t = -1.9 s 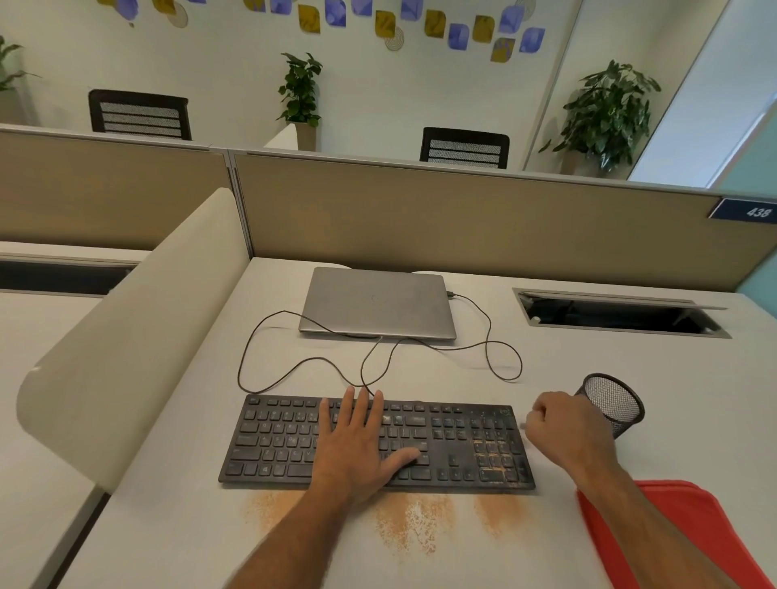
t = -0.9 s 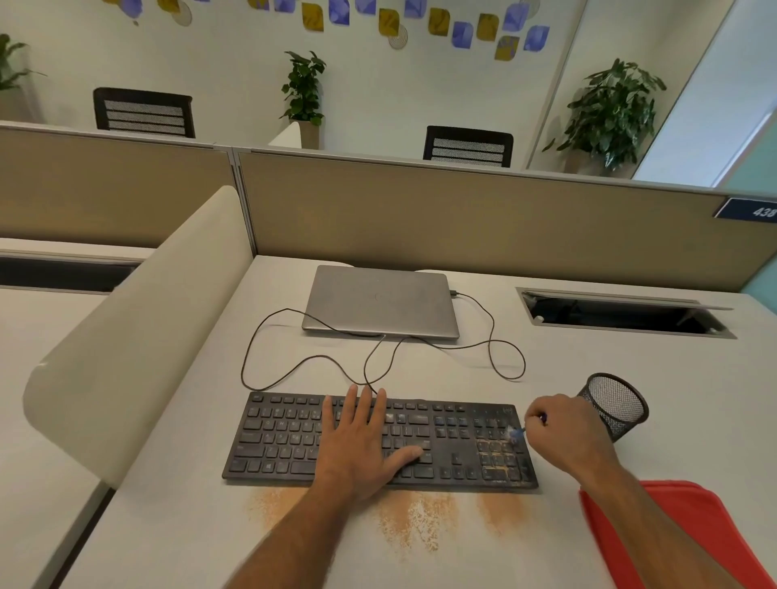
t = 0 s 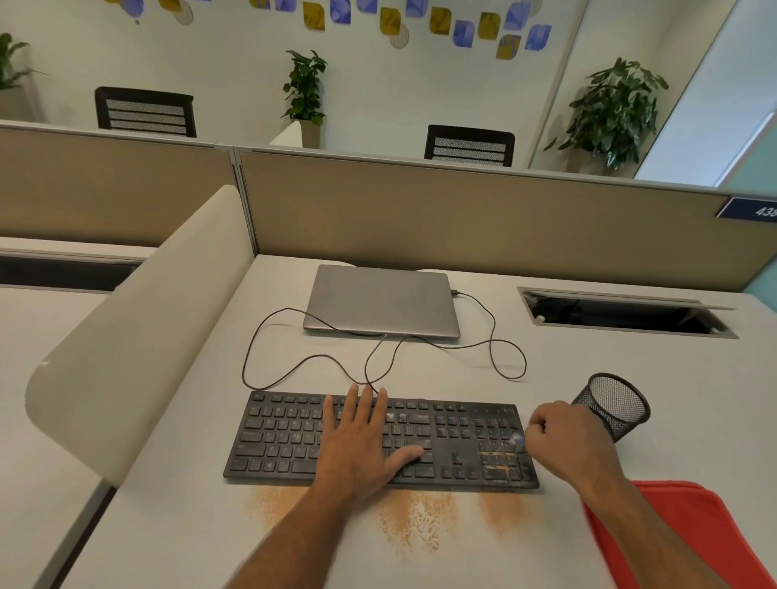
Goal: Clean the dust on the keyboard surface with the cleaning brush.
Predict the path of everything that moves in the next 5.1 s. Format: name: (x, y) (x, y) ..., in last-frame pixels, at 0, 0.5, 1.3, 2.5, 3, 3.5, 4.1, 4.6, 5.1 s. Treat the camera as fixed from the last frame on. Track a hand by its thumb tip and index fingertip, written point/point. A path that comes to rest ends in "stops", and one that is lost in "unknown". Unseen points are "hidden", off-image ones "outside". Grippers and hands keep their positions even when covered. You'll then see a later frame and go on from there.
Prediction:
small blue cleaning brush: (522, 438) (539, 440) (529, 428) (536, 485) (527, 470) (534, 485) (507, 453) (520, 449) (492, 434)
right hand: (538, 425)/(528, 434) (558, 428)/(545, 437) (545, 430)/(532, 433) (544, 461)/(537, 482) (545, 462)/(529, 473) (549, 467)/(534, 480) (516, 442)/(507, 458) (533, 438)/(528, 452) (509, 426)/(490, 431)

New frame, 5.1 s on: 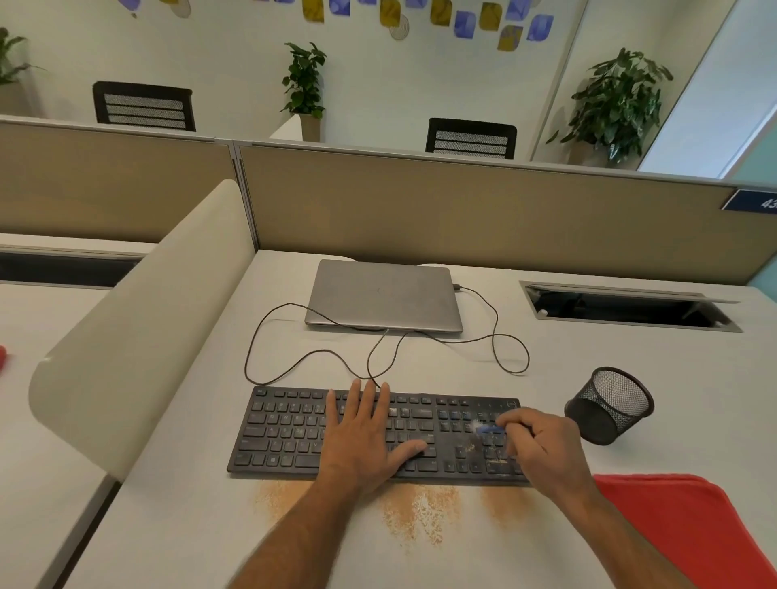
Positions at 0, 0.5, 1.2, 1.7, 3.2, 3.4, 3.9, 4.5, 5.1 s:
small blue cleaning brush: (495, 429) (473, 447) (503, 484) (498, 457) (526, 475) (512, 477) (524, 471) (540, 454) (531, 466)
right hand: (513, 420)/(493, 425) (491, 444)/(482, 457) (513, 464)/(505, 484) (516, 456)/(499, 462) (546, 467)/(529, 479) (531, 475)/(517, 482) (548, 469)/(536, 474) (558, 461)/(538, 463) (554, 468)/(534, 474)

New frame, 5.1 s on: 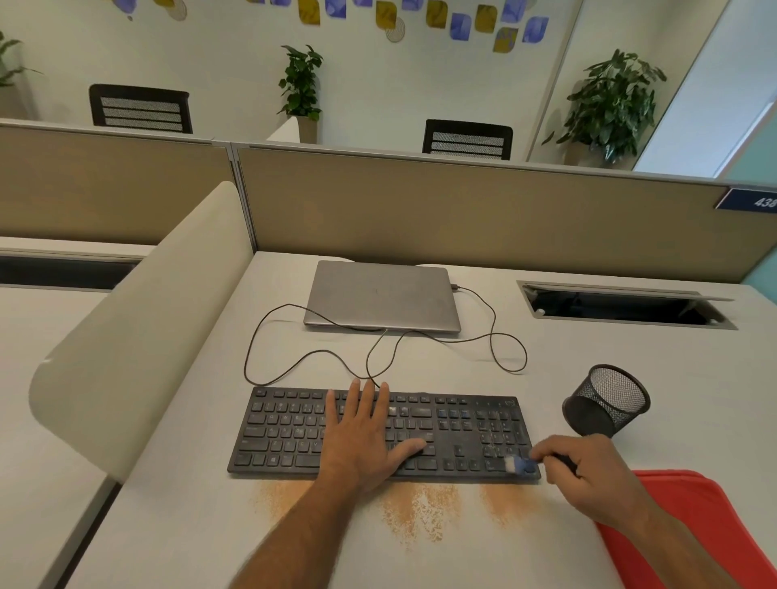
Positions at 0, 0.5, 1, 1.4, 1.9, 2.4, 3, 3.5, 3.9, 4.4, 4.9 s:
small blue cleaning brush: (529, 463) (529, 461) (513, 428) (508, 435) (494, 425) (496, 422) (510, 414) (510, 444) (468, 429) (472, 414) (494, 436)
right hand: (552, 464)/(533, 471) (549, 458)/(533, 470) (530, 427)/(510, 431) (521, 424)/(510, 431) (512, 422)/(495, 428) (512, 416)/(496, 423) (527, 415)/(519, 428) (522, 420)/(510, 434) (488, 418)/(469, 422) (489, 409)/(473, 413) (511, 432)/(495, 440)

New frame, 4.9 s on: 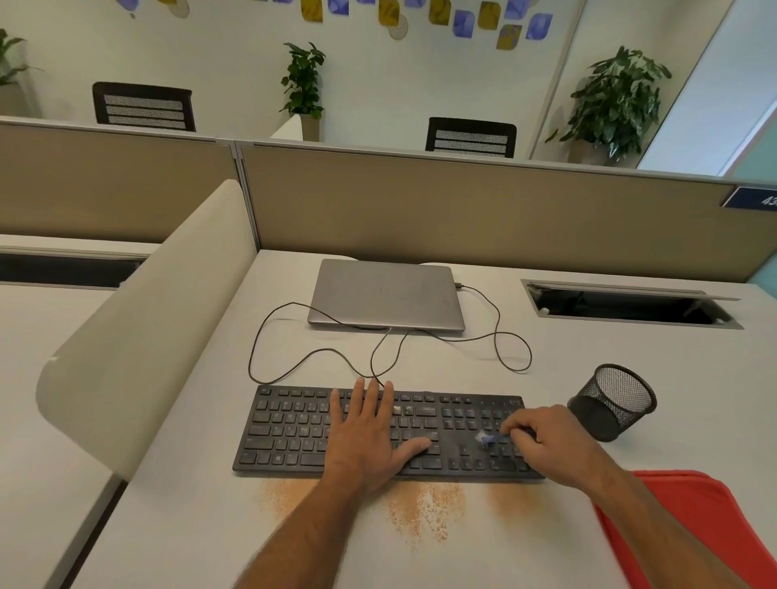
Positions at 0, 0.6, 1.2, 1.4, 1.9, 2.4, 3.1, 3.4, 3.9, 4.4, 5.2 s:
small blue cleaning brush: (499, 436) (511, 443) (533, 452) (529, 441) (533, 469) (510, 397) (493, 414) (467, 448) (473, 463) (526, 403) (545, 434)
right hand: (517, 432)/(501, 439) (529, 436)/(514, 444) (552, 438)/(539, 446) (554, 437)/(535, 442) (553, 452)/(535, 463) (527, 405)/(509, 398) (511, 423)/(492, 425) (487, 440)/(469, 445) (495, 454)/(484, 466) (541, 403)/(529, 404) (566, 435)/(550, 437)

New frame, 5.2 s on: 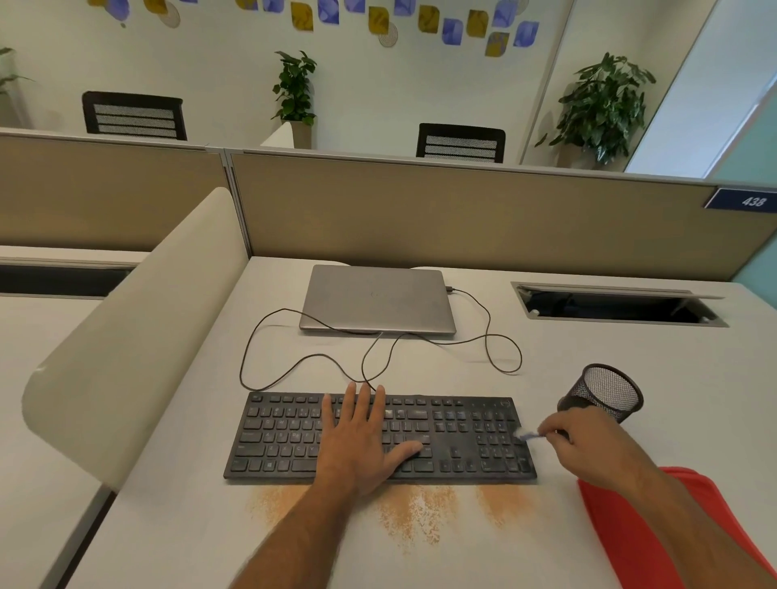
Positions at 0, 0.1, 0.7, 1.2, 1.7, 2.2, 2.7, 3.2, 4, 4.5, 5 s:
small blue cleaning brush: (534, 435) (547, 472) (529, 475) (481, 438) (392, 421) (367, 432) (341, 423) (322, 439) (299, 448) (410, 446) (514, 432)
left hand: (418, 440)/(379, 385) (418, 441)/(379, 384) (417, 441)/(378, 384) (355, 441)/(323, 382) (264, 457)/(246, 396) (263, 454)/(245, 395) (266, 453)/(245, 394) (262, 448)/(245, 393) (245, 433)/(245, 393) (247, 435)/(246, 394) (252, 438)/(247, 396)
right hand: (555, 434)/(539, 437) (564, 449)/(551, 460) (552, 464)/(535, 472) (485, 444)/(473, 437) (385, 430)/(374, 417) (355, 433)/(349, 430) (331, 422)/(322, 419) (310, 433)/(304, 439) (297, 448)/(284, 443) (412, 439)/(406, 445) (522, 446)/(510, 438)

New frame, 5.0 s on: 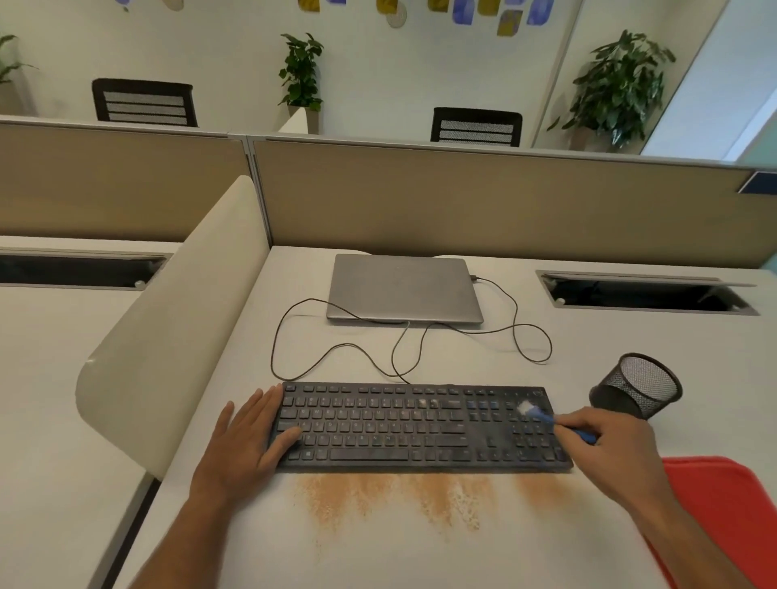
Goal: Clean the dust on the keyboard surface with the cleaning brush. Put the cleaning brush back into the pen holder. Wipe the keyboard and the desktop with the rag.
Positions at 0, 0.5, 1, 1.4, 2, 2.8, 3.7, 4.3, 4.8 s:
small blue cleaning brush: (554, 421) (602, 420) (599, 413) (596, 414) (602, 427) stops
red rag: (713, 519) (713, 519) (713, 519) (713, 519) (713, 519) (766, 564) outside outside outside
left hand: (292, 428)/(281, 386) (299, 436)/(282, 387) (300, 435)/(281, 387) (300, 435)/(281, 387) (383, 402)/(354, 354) (681, 502)/(624, 473) (678, 533)/(703, 532) (703, 583)/(704, 572) (695, 551)/(665, 522)
right hand: (563, 436)/(552, 428) (605, 427)/(600, 425) (615, 433)/(607, 439) (611, 436)/(607, 447) (741, 506)/(761, 497) (754, 531)/(765, 518) outside outside outside/(774, 568)

